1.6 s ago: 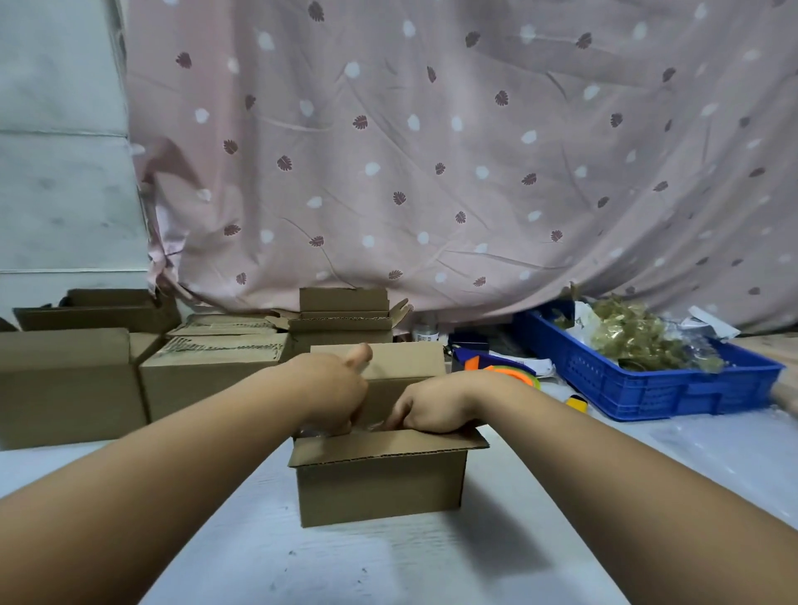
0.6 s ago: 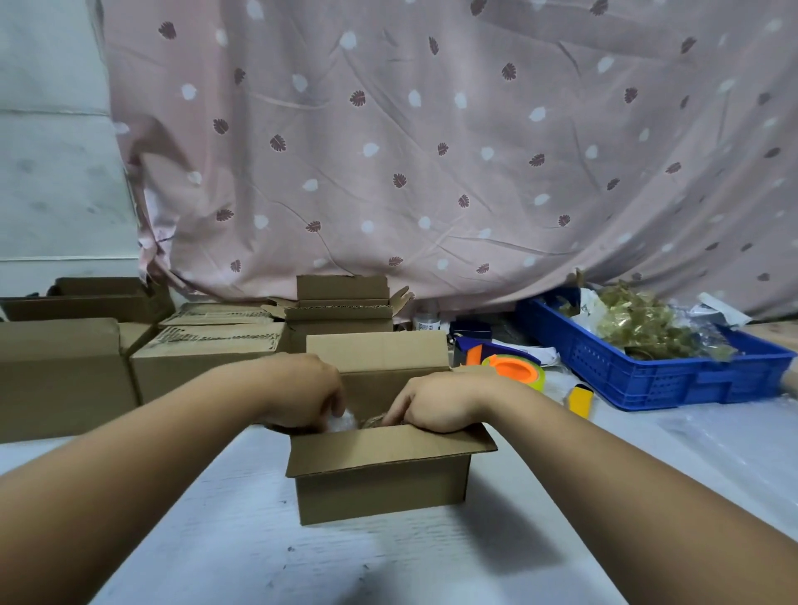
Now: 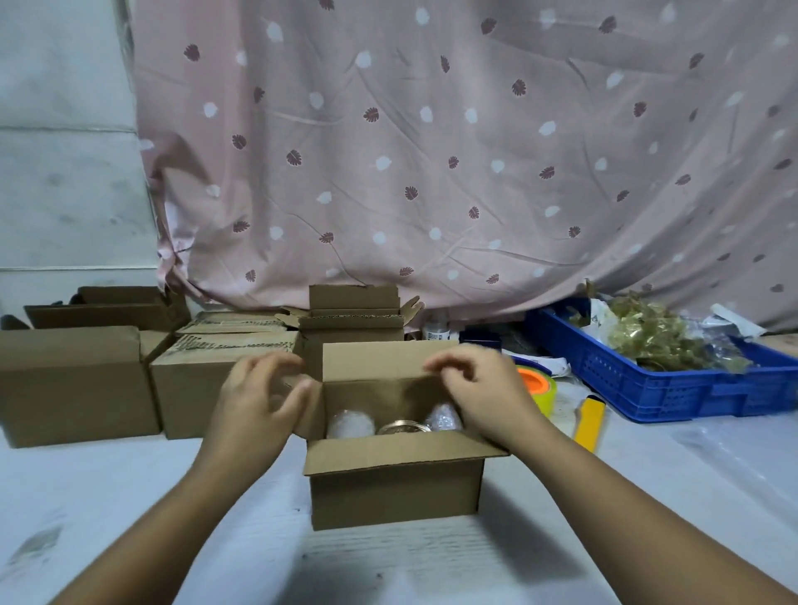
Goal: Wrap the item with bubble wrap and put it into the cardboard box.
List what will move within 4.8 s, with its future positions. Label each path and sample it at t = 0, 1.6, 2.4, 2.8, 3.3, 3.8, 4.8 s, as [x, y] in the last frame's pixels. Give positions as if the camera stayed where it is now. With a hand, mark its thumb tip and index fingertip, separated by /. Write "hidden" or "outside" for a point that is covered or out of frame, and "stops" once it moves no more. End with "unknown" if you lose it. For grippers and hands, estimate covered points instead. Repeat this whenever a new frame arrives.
blue and orange tape dispenser with yellow tape: [529, 383] [529, 383] [529, 383] [529, 383] [529, 383] [529, 383] [512, 386]
left hand: [309, 375]/[309, 356] [294, 439]/[351, 402] [320, 423]/[316, 368] [311, 431]/[314, 357] [319, 430]/[333, 395] [313, 426]/[349, 412] [334, 417]/[356, 392]
right hand: [448, 367]/[418, 366] [508, 407]/[439, 383] [461, 410]/[443, 378] [459, 408]/[436, 395] [467, 410]/[472, 356] [465, 408]/[434, 396] [527, 375]/[512, 347]

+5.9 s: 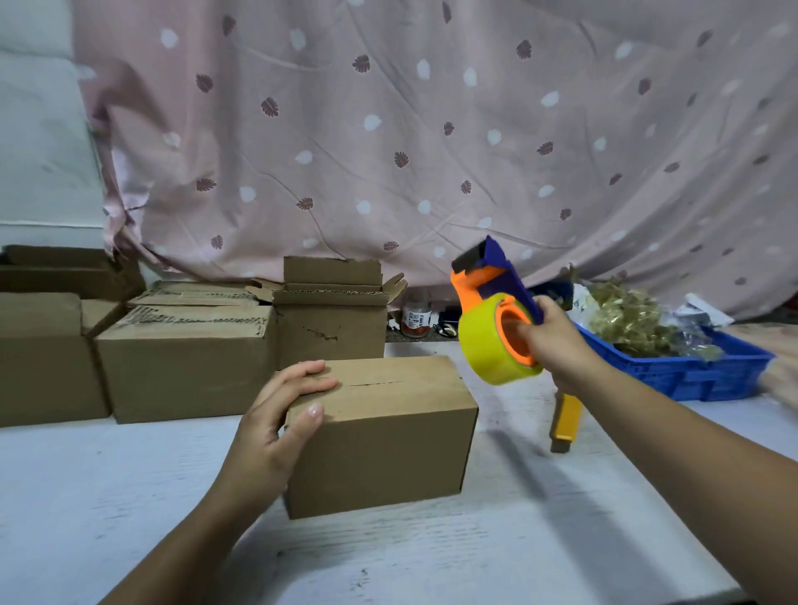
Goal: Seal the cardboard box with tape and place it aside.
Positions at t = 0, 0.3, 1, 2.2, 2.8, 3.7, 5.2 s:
blue and orange tape dispenser with yellow tape: [496, 312] [463, 291] [445, 309] [432, 327] [459, 324] [467, 322] [473, 313]
left hand: [319, 401]/[343, 380] [324, 399]/[352, 380] [364, 364]/[390, 360] [370, 205]/[384, 199] [255, 340]/[251, 335] [266, 364]/[253, 336] [280, 369]/[261, 356]
right hand: [504, 320]/[507, 310] [476, 304]/[473, 289] [457, 312]/[480, 287] [441, 326]/[449, 248] [451, 334]/[459, 286] [475, 340]/[459, 286] [491, 330]/[470, 274]

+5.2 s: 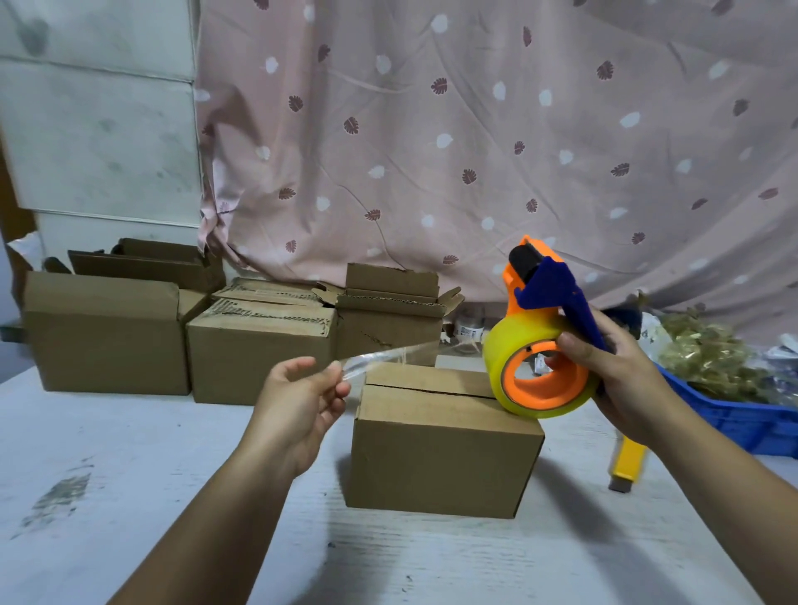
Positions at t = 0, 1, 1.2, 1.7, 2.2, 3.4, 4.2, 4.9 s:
small plain cardboard box: [441, 442] [441, 442] [441, 442] [444, 442] [452, 450] [455, 451] [458, 452] [333, 466]
blue and orange tape dispenser with yellow tape: [540, 333] [535, 334] [536, 335] [533, 336] [533, 338] [557, 357] [586, 422] [470, 430]
left hand: [343, 368]/[326, 355] [334, 358]/[315, 346] [340, 369]/[324, 351] [359, 403]/[355, 399] [385, 402]/[370, 378] [496, 435]/[445, 328] [495, 439]/[459, 362] [423, 444]/[403, 373]
right hand: [560, 352]/[537, 293] [562, 353]/[540, 283] [552, 357]/[540, 285] [541, 359]/[537, 293] [538, 348]/[536, 298] [554, 353]/[540, 313] [595, 427]/[572, 381] [460, 437]/[454, 386]

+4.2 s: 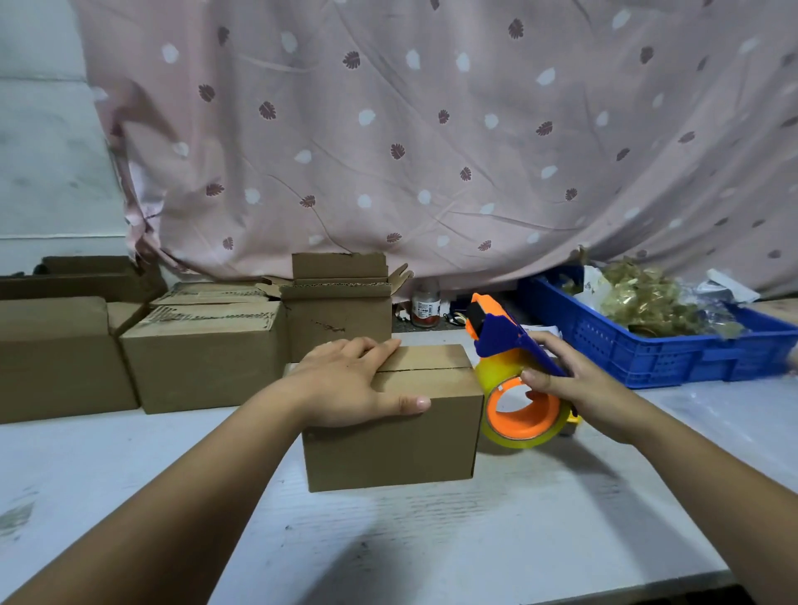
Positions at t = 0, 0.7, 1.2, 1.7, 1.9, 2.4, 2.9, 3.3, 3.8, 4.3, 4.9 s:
small plain cardboard box: [391, 420] [262, 452] [227, 454] [231, 452] [229, 453] [219, 460] [221, 446] [226, 442] [220, 443] [227, 441] [229, 440]
blue and orange tape dispenser with yellow tape: [517, 374] [411, 397] [393, 395] [464, 412] [471, 421] [451, 424] [435, 382] [442, 399] [473, 476] [501, 506] [479, 471]
left hand: [429, 403]/[401, 336] [357, 418]/[344, 354] [306, 423]/[321, 352] [319, 413]/[318, 354] [305, 419]/[319, 353] [306, 422]/[342, 373] [357, 433]/[336, 395] [364, 465]/[330, 428] [386, 462]/[332, 445] [386, 452]/[332, 445] [365, 422]/[334, 436]
right hand: [520, 378]/[506, 339] [398, 406]/[391, 360] [378, 406]/[378, 349] [443, 442]/[425, 349] [443, 450]/[417, 356] [397, 425]/[363, 373] [381, 395]/[350, 374] [395, 405]/[372, 401] [424, 462]/[439, 461] [457, 470]/[467, 484] [451, 434]/[456, 460]

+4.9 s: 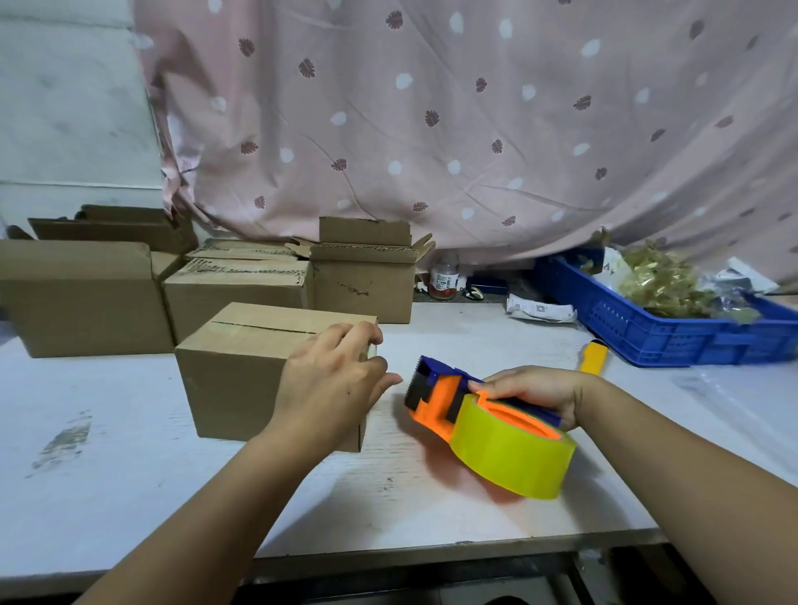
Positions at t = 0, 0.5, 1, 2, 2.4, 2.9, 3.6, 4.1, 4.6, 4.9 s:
small plain cardboard box: [273, 377] [275, 377] [179, 389] [86, 409] [105, 408] [77, 339] [454, 250] [501, 295] [474, 295] [463, 294]
blue and orange tape dispenser with yellow tape: [495, 427] [506, 419] [437, 392] [313, 401] stops
left hand: [396, 371]/[364, 383] [359, 377]/[376, 343] [283, 388]/[282, 344] [163, 319]/[166, 291] [0, 350]/[18, 343] outside [366, 239]/[353, 204] [470, 285]/[453, 274] [436, 270]/[425, 252] [392, 251]/[400, 223]
right hand: [472, 390]/[477, 413] [484, 383]/[479, 403] [428, 358]/[430, 376] [292, 299]/[297, 288] [187, 339]/[195, 357] [169, 380]/[192, 296] [510, 261]/[535, 196] [528, 289]/[542, 268] [510, 272]/[523, 273] [501, 266]/[511, 268]

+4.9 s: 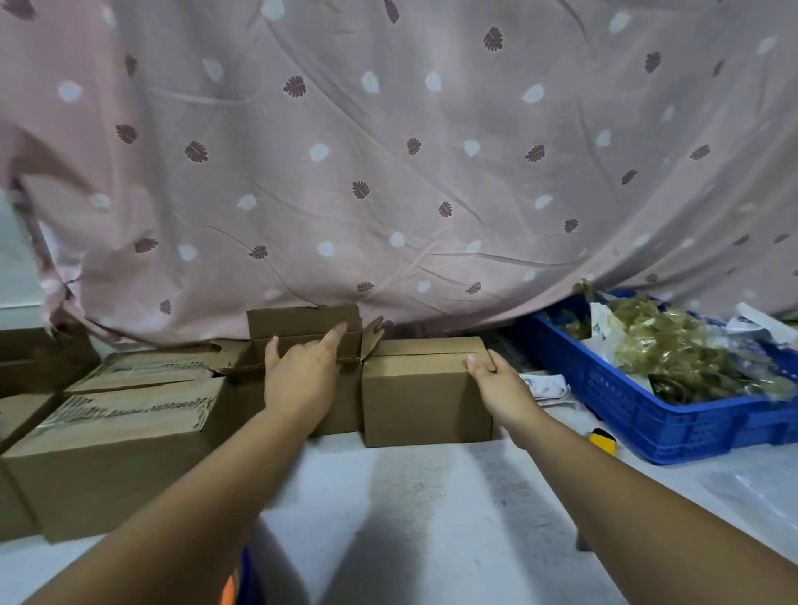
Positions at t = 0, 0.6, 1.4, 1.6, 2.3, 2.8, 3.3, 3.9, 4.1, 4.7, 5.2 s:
small plain cardboard box: [426, 390] [419, 374] stops
blue and orange tape dispenser with yellow tape: [239, 584] [239, 584] [239, 584] [239, 584] [239, 584] [239, 584] outside outside outside [159, 593] [161, 563]
left hand: [330, 352]/[339, 314] [325, 357]/[341, 345] [121, 493]/[152, 484] [40, 525]/[37, 489] [71, 527]/[31, 489] [64, 535]/[30, 492] [118, 542]/[140, 522] [38, 554]/[50, 564] [45, 601]/outside [34, 540]/[25, 524] [38, 569]/[39, 552]
right hand: [469, 351]/[483, 345] [461, 335]/[473, 332] [235, 462]/[211, 476] [209, 456]/[204, 437] [248, 452]/[226, 459] [217, 499]/[238, 481] [206, 508]/[213, 527] [101, 598]/[139, 546] outside/[157, 544] outside/[131, 533] outside/[152, 491]

